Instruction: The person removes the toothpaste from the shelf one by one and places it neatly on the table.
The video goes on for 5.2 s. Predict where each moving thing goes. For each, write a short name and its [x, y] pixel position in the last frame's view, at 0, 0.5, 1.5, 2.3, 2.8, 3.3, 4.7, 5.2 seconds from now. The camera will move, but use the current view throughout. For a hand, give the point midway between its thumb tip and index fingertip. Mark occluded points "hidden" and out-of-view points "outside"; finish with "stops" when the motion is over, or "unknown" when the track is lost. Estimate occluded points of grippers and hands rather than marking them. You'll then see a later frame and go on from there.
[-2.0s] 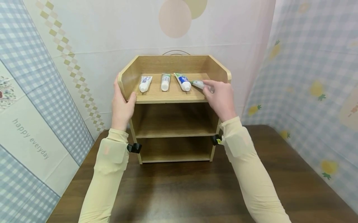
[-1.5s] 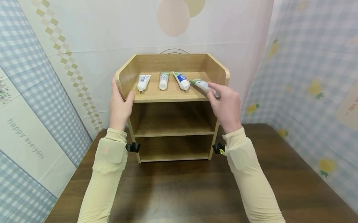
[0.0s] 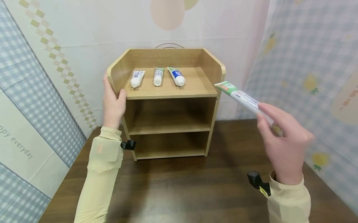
white and green toothpaste tube: [245, 101] [262, 117] [264, 153] [265, 159] [264, 160] [259, 162] stops
right hand: [261, 109] [276, 122] [274, 155] [272, 160] [271, 163] [266, 170] [265, 172] [259, 161]

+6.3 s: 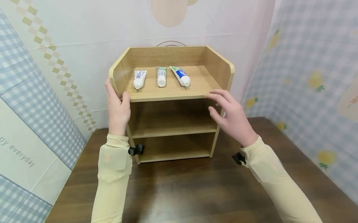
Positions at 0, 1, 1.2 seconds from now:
right hand: [209, 102] [184, 80] [181, 79]

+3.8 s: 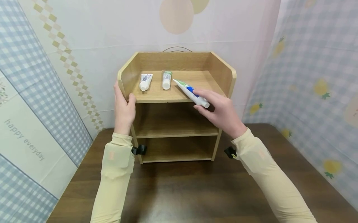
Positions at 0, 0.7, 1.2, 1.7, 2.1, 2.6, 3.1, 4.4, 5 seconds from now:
blue, green and white toothpaste tube: [191, 93] [204, 102] [216, 106] [238, 122] [259, 136] [267, 143] [256, 152] [252, 163] [251, 165]
right hand: [196, 100] [211, 112] [226, 115] [252, 131] [277, 144] [279, 148] [263, 156] [256, 166] [256, 175]

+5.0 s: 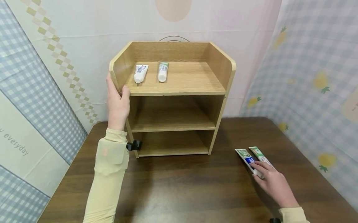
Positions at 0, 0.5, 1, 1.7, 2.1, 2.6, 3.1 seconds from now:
blue, green and white toothpaste tube: [249, 162] [249, 164] [250, 165] [251, 169] [251, 169] [251, 169] hidden
right hand: [253, 170] [252, 175] [251, 178] [247, 169] [231, 146] [213, 111] [189, 86]

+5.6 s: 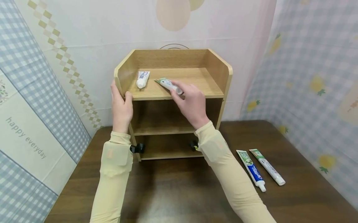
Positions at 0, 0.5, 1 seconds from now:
white and green toothpaste tube: [169, 86] [174, 89] [180, 91]
right hand: [173, 86] [181, 91] [188, 95]

